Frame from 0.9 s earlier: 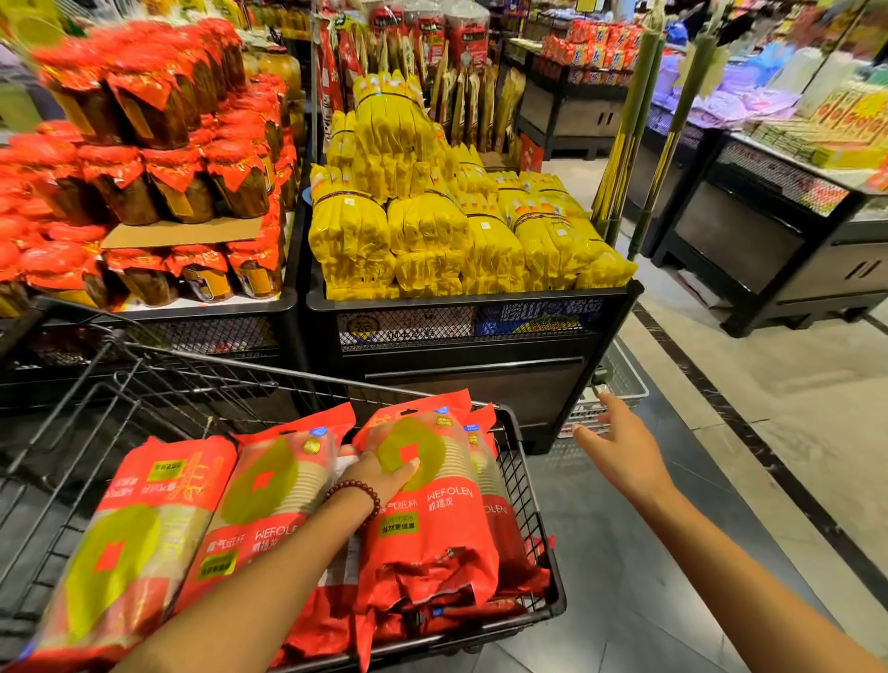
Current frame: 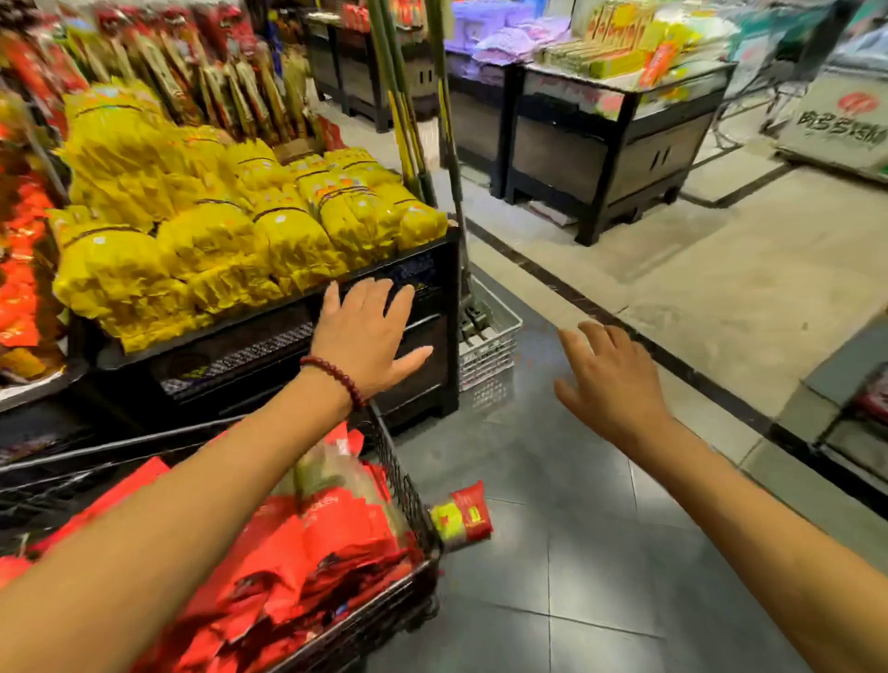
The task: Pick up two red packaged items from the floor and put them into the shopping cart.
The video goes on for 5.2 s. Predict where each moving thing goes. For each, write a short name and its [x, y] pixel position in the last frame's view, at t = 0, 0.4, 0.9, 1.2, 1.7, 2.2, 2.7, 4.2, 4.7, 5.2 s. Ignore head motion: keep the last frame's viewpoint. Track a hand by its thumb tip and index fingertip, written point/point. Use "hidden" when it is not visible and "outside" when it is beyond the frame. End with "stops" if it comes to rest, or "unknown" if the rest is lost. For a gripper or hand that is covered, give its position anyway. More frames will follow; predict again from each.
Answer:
red pack of paper cups with yellow diamond: [461, 518] [461, 518] [461, 518] [461, 518] [458, 524] [510, 562] outside outside outside [800, 553]
left hand: [442, 347]/[418, 284] [606, 409]/[586, 370] [525, 488]/[514, 460] [476, 514]/[467, 489] [473, 523]/[454, 502] [532, 562]/[519, 547] outside outside outside [828, 509]/[791, 491]
right hand: [577, 399]/[585, 356] [751, 492]/[766, 461] [630, 568]/[644, 545] [636, 670]/[653, 648] [577, 600]/[586, 582] [601, 627]/[614, 610] outside outside outside outside

